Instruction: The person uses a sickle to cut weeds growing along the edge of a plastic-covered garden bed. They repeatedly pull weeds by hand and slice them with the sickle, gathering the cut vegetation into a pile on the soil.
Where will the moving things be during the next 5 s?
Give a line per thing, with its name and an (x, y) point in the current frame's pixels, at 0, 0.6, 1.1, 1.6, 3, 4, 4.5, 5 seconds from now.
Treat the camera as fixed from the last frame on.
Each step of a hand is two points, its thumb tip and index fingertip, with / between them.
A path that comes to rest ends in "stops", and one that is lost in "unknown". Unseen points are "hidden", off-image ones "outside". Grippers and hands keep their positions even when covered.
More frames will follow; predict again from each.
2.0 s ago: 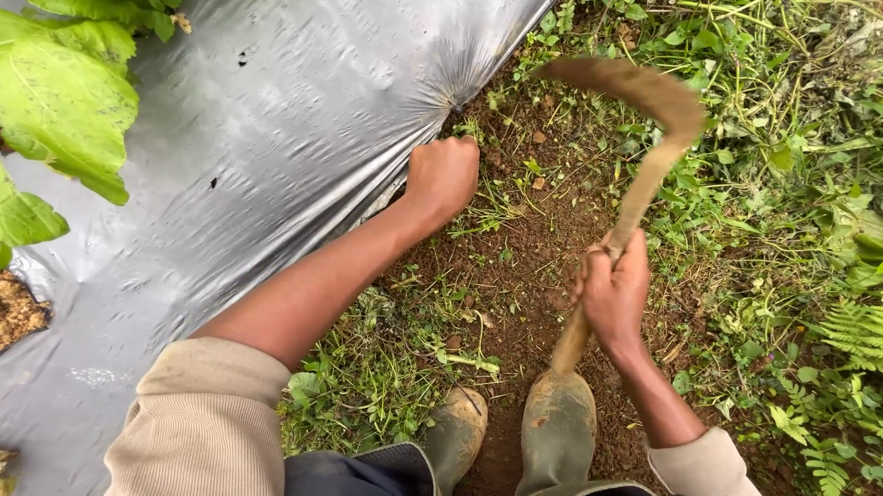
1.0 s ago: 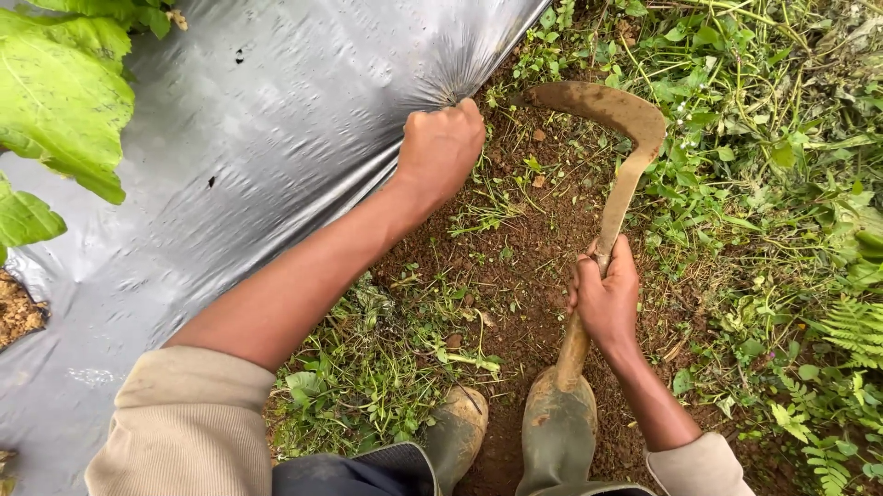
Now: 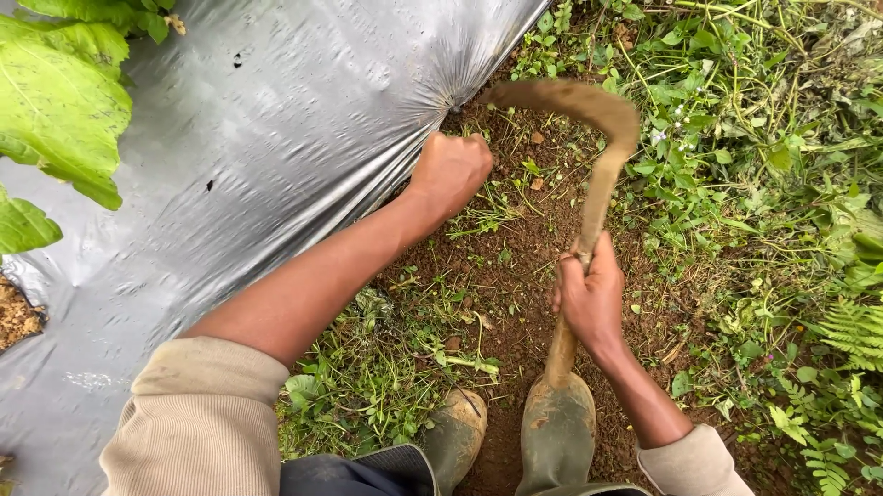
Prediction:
sickle with wooden handle: (595, 214) (565, 234) (592, 239) (591, 251) (591, 255) (698, 337) (790, 429) outside
left hand: (472, 156)/(459, 166) (484, 193)/(472, 203) (477, 220)/(465, 236) (437, 166)/(456, 189) (475, 294)/(477, 266) (467, 358)/(492, 312) (450, 361)/(483, 345) (406, 348)/(429, 341)
right hand: (568, 261)/(563, 252) (563, 279)/(554, 268) (572, 277)/(569, 268) (572, 291)/(569, 282) (585, 280)/(582, 273) (678, 359)/(680, 346) (755, 455)/(758, 439) outside

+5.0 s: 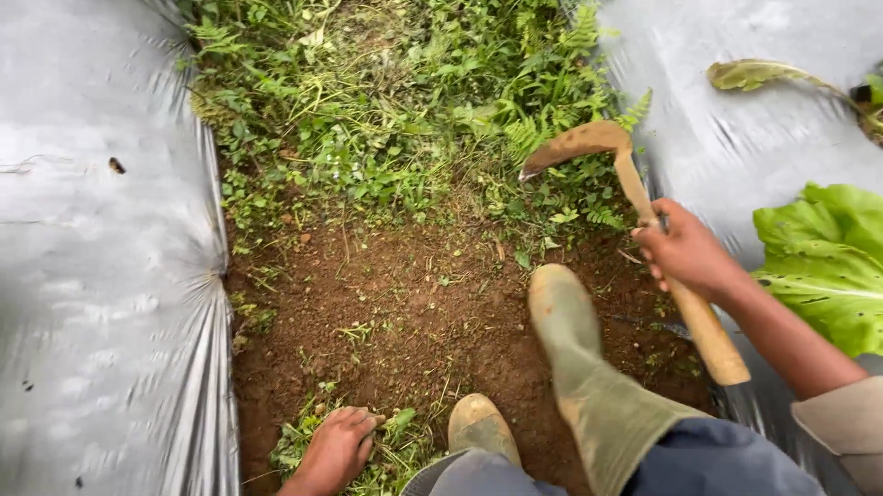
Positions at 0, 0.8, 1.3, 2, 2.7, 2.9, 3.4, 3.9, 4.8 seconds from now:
sickle with wooden handle: (643, 209) (477, 216) (500, 184) (493, 139) (445, 181) (447, 184) (450, 166) (469, 184) (492, 168)
small leafy weed sprig: hidden hidden hidden (364, 190) (393, 206) (402, 201) (401, 192) (402, 197) (405, 248)
left hand: (371, 438)/(382, 416) (426, 305)/(418, 290) (423, 205)/(412, 177) (363, 211)/(359, 220) (370, 241)/(380, 249) (384, 235)/(393, 243) (393, 230)/(402, 235) (383, 233)/(399, 234) (388, 287)/(382, 301)
right hand: (635, 231)/(634, 223) (481, 223)/(479, 216) (500, 214)/(498, 205) (493, 167)/(488, 162) (451, 203)/(450, 203) (452, 206)/(454, 205) (459, 191)/(461, 194) (476, 208)/(481, 211) (491, 201)/(487, 197)

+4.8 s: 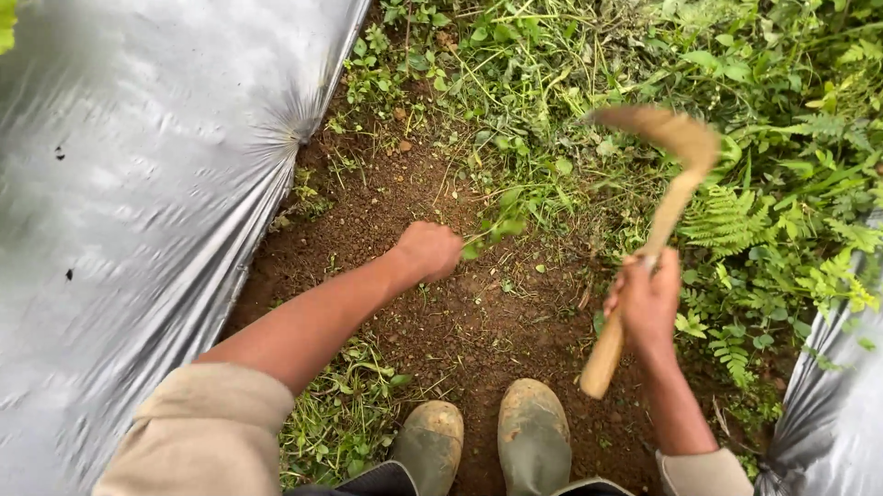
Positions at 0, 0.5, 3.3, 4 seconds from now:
sickle with wooden handle: (662, 227) (605, 257) (590, 244) (598, 267)
left hand: (453, 253)/(438, 260) (485, 229)/(472, 197) (501, 200)/(503, 209) (507, 198)/(498, 209)
right hand: (630, 261)/(629, 253) (587, 290)/(586, 282) (569, 284)/(576, 292) (582, 303)/(579, 296)

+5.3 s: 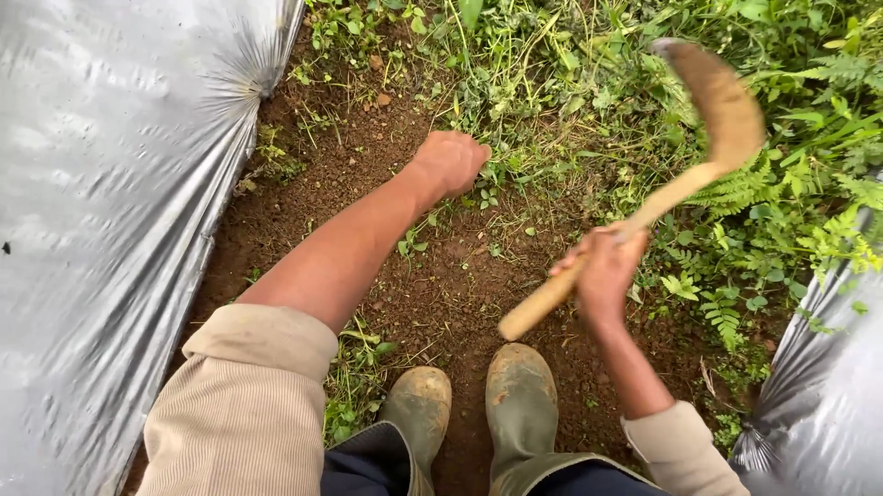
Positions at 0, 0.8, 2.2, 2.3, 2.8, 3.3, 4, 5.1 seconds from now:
sickle with wooden handle: (660, 204) (548, 240) (600, 199) (600, 198) (590, 194) (568, 177) (637, 153) (579, 140)
bunch of long-stemmed weeds: (476, 48) (476, 48) (476, 48) (476, 48) (486, 36) (491, 42) (489, 73) (487, 108)
left hand: (473, 155)/(465, 170) (460, 180)/(454, 190) (451, 128)/(419, 116) (460, 117)/(427, 93) (498, 113)/(463, 103) (485, 121)/(480, 131) (462, 143)/(456, 152) (462, 206)/(456, 212)
right hand: (597, 230)/(607, 218) (531, 272)/(528, 263) (586, 227)/(583, 218) (583, 228)/(581, 217) (576, 233)/(575, 217) (554, 208)/(553, 198) (593, 182)/(600, 169) (563, 173)/(563, 160)

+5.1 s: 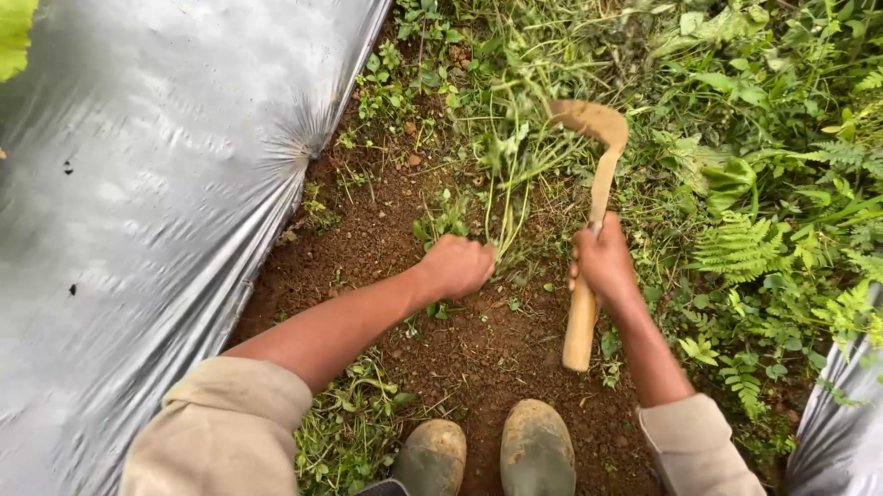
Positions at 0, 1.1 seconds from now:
sickle with wooden handle: (599, 207) (639, 217)
bunch of long-stemmed weeds: (510, 172) (492, 159)
left hand: (485, 261)/(479, 266) (472, 242)/(478, 211)
right hand: (584, 236)/(583, 224) (619, 245)/(619, 234)

